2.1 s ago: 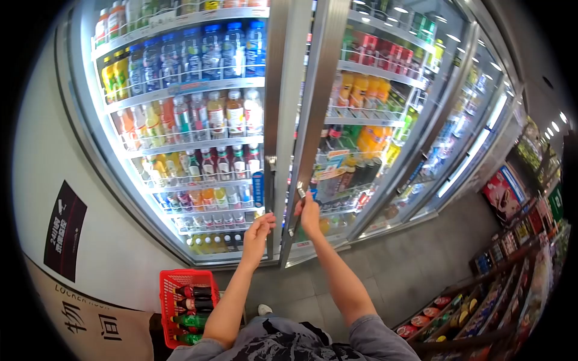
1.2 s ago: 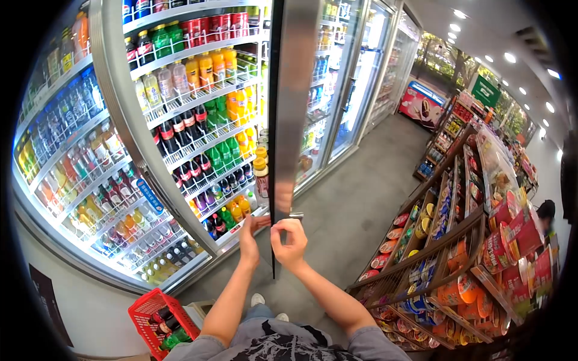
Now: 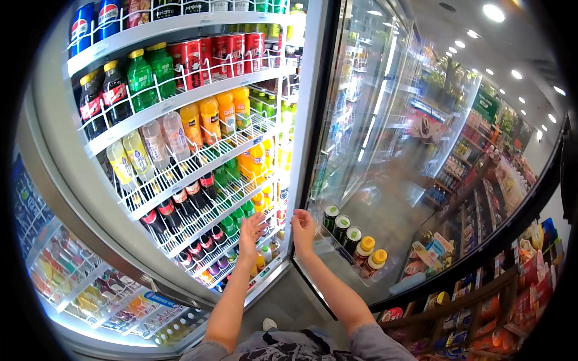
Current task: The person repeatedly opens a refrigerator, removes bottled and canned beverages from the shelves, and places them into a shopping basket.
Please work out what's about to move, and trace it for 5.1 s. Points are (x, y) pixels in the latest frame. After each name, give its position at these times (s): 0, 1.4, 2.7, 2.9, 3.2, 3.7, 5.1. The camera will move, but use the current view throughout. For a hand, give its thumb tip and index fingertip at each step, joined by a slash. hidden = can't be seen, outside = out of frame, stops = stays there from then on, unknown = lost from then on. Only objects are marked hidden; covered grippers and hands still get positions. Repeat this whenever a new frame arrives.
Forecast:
orange Fanta bottle: (247, 163) (252, 157) (292, 219) (284, 232) (251, 261) (205, 296) outside
left hand: (244, 218)/(261, 215) (249, 177)/(248, 172) (293, 237)/(291, 229) (289, 252)/(285, 240) (259, 286)/(257, 276) (214, 324)/(208, 310) outside
right hand: (293, 217)/(294, 213) (254, 148)/(257, 143) (291, 220)/(303, 200) (289, 247)/(297, 224) (261, 282)/(261, 254) (214, 322)/(204, 294) outside

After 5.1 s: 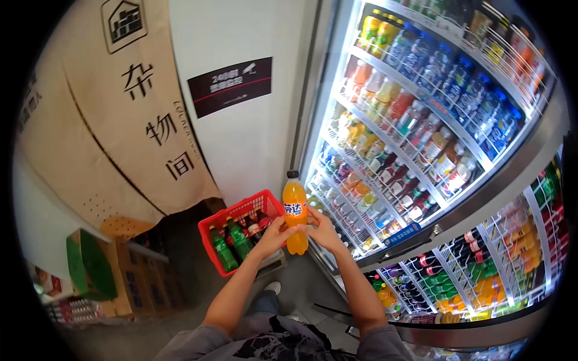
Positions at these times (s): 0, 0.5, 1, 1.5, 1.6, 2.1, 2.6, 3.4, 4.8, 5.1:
glass refrigerator door: (452, 332) (452, 332) (452, 332) (452, 332) (452, 332) (452, 332) (452, 332) (452, 332) (513, 268) (516, 267)
orange Fanta bottle: (295, 213) (267, 215) (251, 221) (250, 230) stops
left hand: (295, 228)/(295, 217) (267, 228)/(261, 214) (252, 229)/(249, 223) (252, 239)/(248, 234) (253, 238)/(248, 233) (255, 240)/(252, 236) (235, 219)/(233, 214) (359, 213)/(360, 202) (405, 248)/(410, 249) (406, 249)/(412, 250)
right hand: (299, 226)/(304, 205) (270, 225)/(273, 208) (253, 226)/(254, 213) (252, 234)/(254, 225) (252, 234)/(255, 226) (253, 237)/(257, 230) (250, 214)/(252, 208) (399, 222)/(401, 211) (443, 253)/(424, 257) (442, 254)/(424, 258)

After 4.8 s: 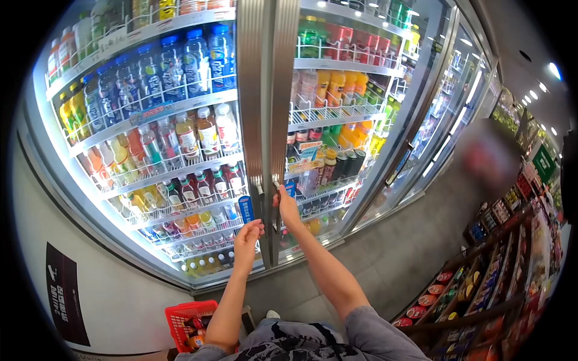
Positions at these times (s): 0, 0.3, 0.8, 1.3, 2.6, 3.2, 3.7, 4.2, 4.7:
glass refrigerator door: (343, 131) (345, 127) (350, 152) (411, 193) (469, 186) stops
left hand: (256, 228)/(260, 221) (257, 228)/(261, 221) (279, 212)/(287, 208) (359, 264)/(369, 267) (356, 167)/(365, 170) (356, 133)/(360, 138) (359, 123)/(360, 128) (347, 127)/(355, 133) (364, 149)/(357, 141)
right hand: (283, 186)/(277, 205) (283, 187)/(277, 205) (317, 227)/(310, 247) (385, 293)/(394, 287) (384, 174)/(384, 169) (377, 145)/(376, 142) (370, 124)/(376, 124) (367, 122)/(371, 120) (382, 120)/(384, 123)

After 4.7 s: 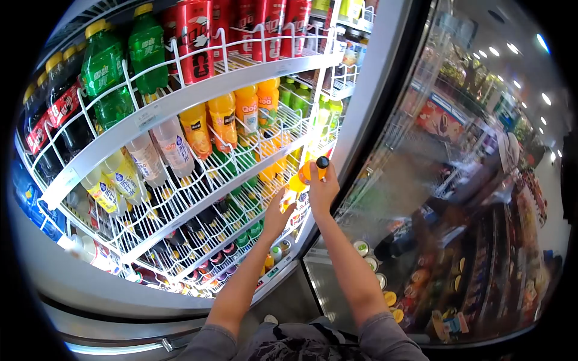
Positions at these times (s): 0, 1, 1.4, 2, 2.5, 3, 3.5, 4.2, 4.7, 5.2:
orange Fanta bottle: (304, 179) (309, 270) (289, 319) outside outside outside outside outside stops
left hand: (295, 205)/(283, 189) (306, 297)/(308, 285) (293, 348)/(289, 335) outside outside outside outside outside outside outside
right hand: (316, 163)/(320, 162) (316, 301)/(320, 272) (299, 352)/(300, 326) outside outside outside outside outside outside outside

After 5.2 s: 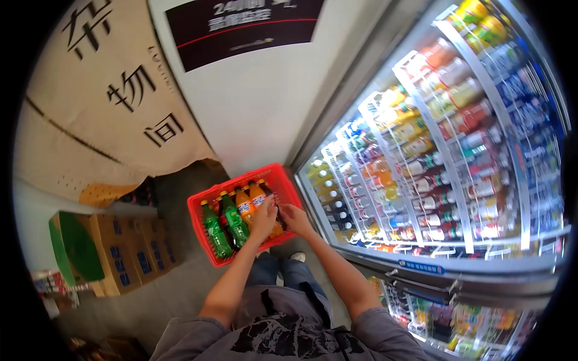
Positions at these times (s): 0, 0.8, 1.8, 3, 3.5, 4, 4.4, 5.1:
glass refrigerator door: (452, 329) (452, 329) (491, 344) outside hidden hidden hidden hidden
left hand: (275, 208)/(272, 195) (412, 294)/(419, 280) (424, 309)/(432, 303) (402, 350)/(408, 343) outside outside outside unknown
right hand: (282, 214)/(283, 204) (425, 303)/(425, 296) (447, 304)/(436, 301) outside/(380, 360) outside unknown

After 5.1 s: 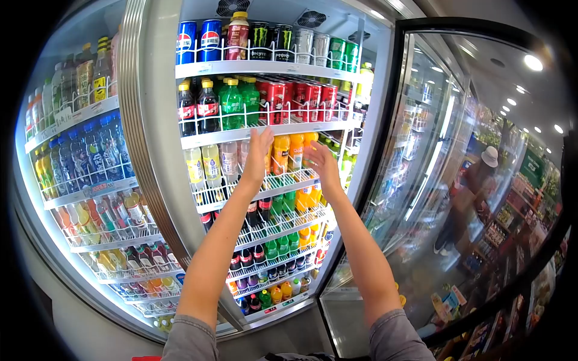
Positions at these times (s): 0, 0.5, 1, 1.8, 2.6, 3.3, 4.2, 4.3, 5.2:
red Coca-Cola can: (275, 103) (275, 103) (279, 101) (293, 133) (320, 225) (214, 318) (131, 348) (126, 350) hidden
left hand: (253, 131)/(270, 128) (258, 86)/(264, 89) (262, 88)/(270, 99) (293, 151)/(280, 119) (314, 244)/(309, 220) (216, 348)/(200, 320) outside/(122, 350) outside/(120, 352) unknown
right hand: (325, 145)/(311, 143) (302, 93)/(291, 96) (275, 97)/(289, 89) (294, 119)/(303, 112) (324, 249)/(326, 223) (236, 346)/(219, 314) outside/(127, 342) outside/(122, 343) unknown

